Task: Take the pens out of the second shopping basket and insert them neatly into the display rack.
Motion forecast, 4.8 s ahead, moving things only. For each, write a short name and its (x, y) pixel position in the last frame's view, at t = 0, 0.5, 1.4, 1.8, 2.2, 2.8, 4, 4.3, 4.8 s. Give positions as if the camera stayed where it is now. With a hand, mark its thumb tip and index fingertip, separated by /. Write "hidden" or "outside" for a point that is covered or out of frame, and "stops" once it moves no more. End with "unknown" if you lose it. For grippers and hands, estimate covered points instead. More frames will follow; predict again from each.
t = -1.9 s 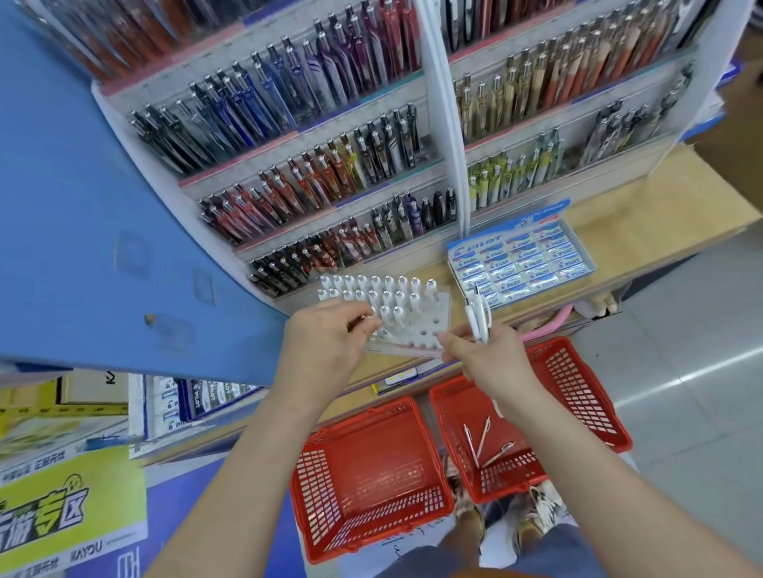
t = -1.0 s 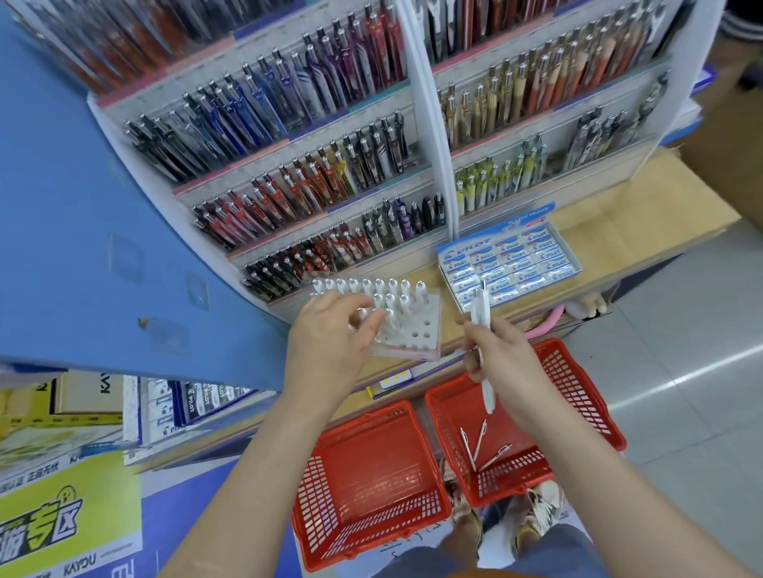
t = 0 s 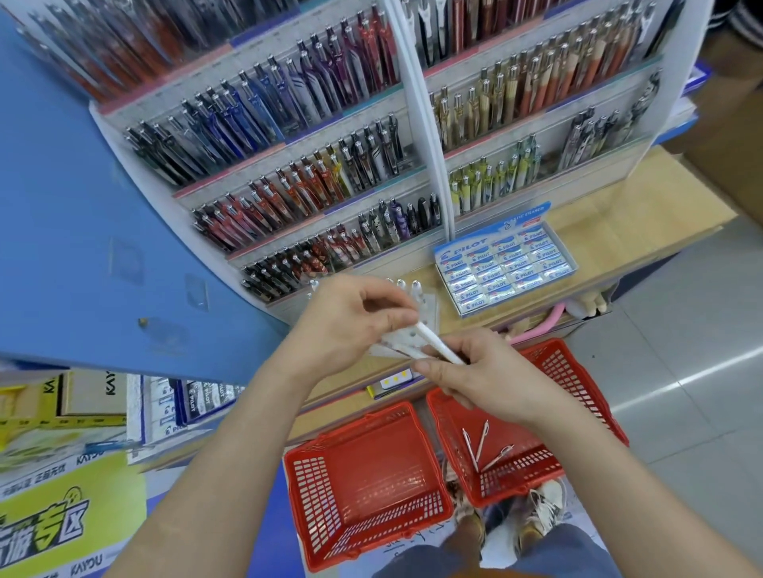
white click pen: (434, 341) (372, 305) (404, 295) hidden hidden hidden hidden hidden hidden
white click pen: (493, 327) (506, 304) (482, 321) (461, 316) (437, 315) (385, 304) (385, 309) hidden hidden
left hand: (415, 318)/(418, 311) (374, 290)/(378, 281) (422, 296)/(419, 285) (427, 271)/(434, 262) (405, 293)/(408, 278) (374, 288)/(376, 293) (408, 307)/(393, 294) (409, 284)/(411, 286) (505, 426)/(513, 422)
right hand: (415, 364)/(421, 376) (502, 321)/(496, 334) (486, 327)/(462, 336) (470, 326)/(443, 331) (451, 325)/(432, 343) (437, 332)/(440, 337) (442, 330)/(434, 331) (537, 346)/(526, 344) (629, 448)/(621, 442)

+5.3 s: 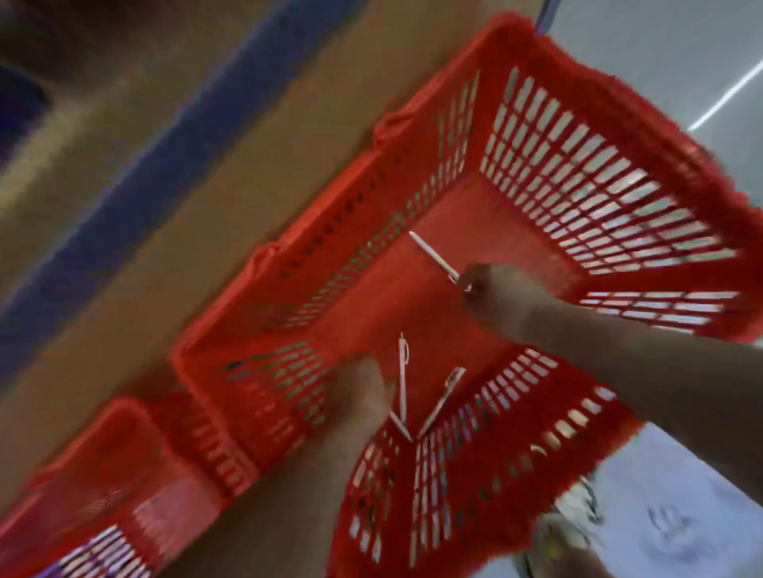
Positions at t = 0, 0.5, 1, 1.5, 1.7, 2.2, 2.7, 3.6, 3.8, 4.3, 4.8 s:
white click pen: (403, 377) (417, 355) hidden hidden hidden hidden hidden hidden hidden hidden hidden
white click pen: (438, 259) (434, 292) hidden hidden hidden hidden hidden hidden hidden hidden hidden
left hand: (385, 375)/(371, 370) (415, 345)/(411, 336) unknown
right hand: (460, 299)/(458, 287) (445, 313)/(440, 323) (483, 246)/(507, 390) unknown

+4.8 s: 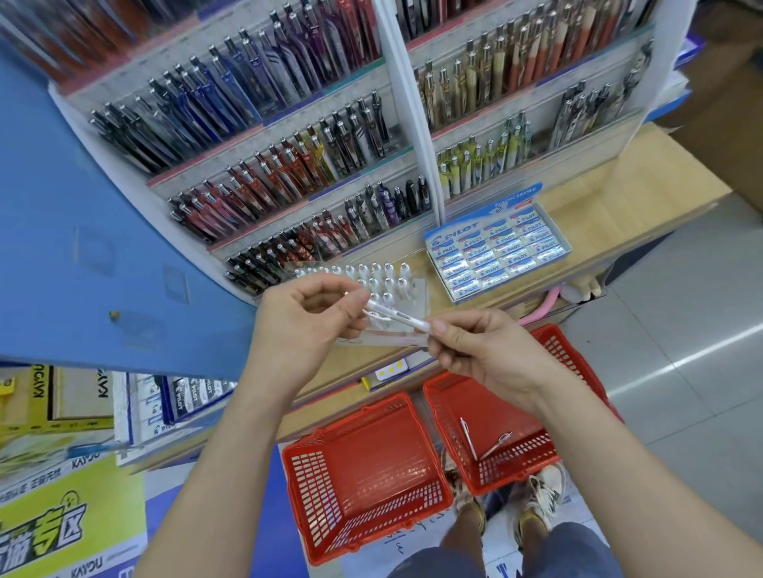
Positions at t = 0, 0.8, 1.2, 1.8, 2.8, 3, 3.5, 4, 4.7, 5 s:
white click pen: (396, 316) (378, 309) (375, 312) hidden hidden hidden hidden hidden hidden hidden
white click pen: (469, 439) (469, 439) (469, 439) (469, 439) (469, 439) (494, 427) (549, 405) (632, 388) (352, 301) (376, 293)
white click pen: (496, 446) (496, 446) (496, 446) (496, 446) (496, 446) (499, 425) (559, 436) (643, 410) (472, 334) (462, 318)
left hand: (365, 293)/(364, 292) (392, 304)/(385, 311) (393, 307)/(384, 309) (476, 375)/(490, 368) (469, 425)/(472, 415) (491, 421)/(492, 406) (544, 405)/(547, 397) (580, 362)/(592, 359) (312, 285)/(313, 283) (371, 276)/(369, 280)
right hand: (430, 327)/(420, 335) (415, 324)/(421, 319) (415, 318)/(419, 319) (565, 373)/(560, 373) (505, 430)/(501, 428) (500, 423)/(502, 422) (544, 389)/(531, 399) (595, 368)/(591, 398) (457, 303)/(435, 314) (454, 304)/(437, 319)

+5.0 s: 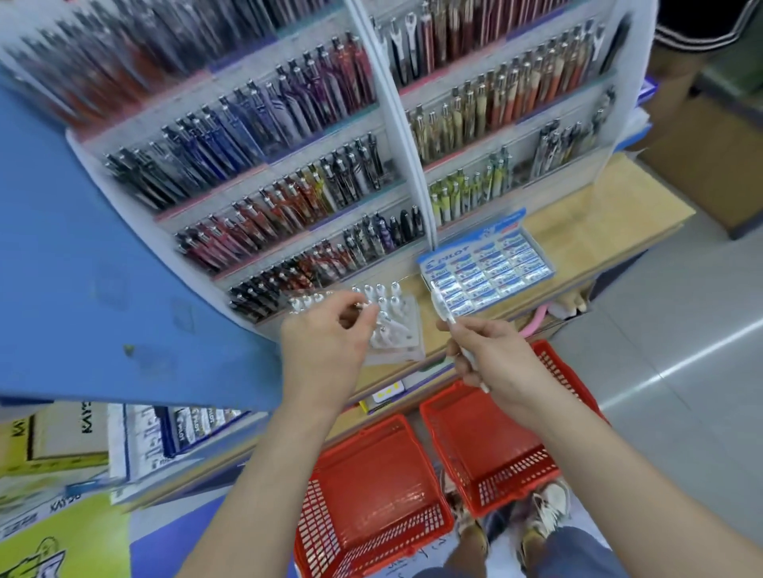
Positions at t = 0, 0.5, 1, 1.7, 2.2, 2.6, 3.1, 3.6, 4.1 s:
white click pen: (381, 319) (389, 309) (392, 307) hidden hidden hidden hidden hidden hidden
white click pen: (460, 340) (475, 337) (465, 327) (386, 313) (382, 312) (390, 315) (391, 330) hidden hidden
left hand: (373, 302)/(371, 306) (400, 303)/(389, 308) (407, 298)/(388, 299) (357, 290)/(365, 290) (396, 306)/(388, 313) (405, 313)/(395, 318) (411, 330)/(402, 325) (302, 333)/(281, 308) (296, 338)/(282, 307)
right hand: (451, 326)/(435, 341) (464, 325)/(447, 330) (459, 321)/(441, 334) (455, 320)/(445, 316) (427, 340)/(420, 332) (427, 342)/(419, 333) (413, 336)/(414, 342) (414, 310)/(410, 310) (432, 297)/(428, 302)

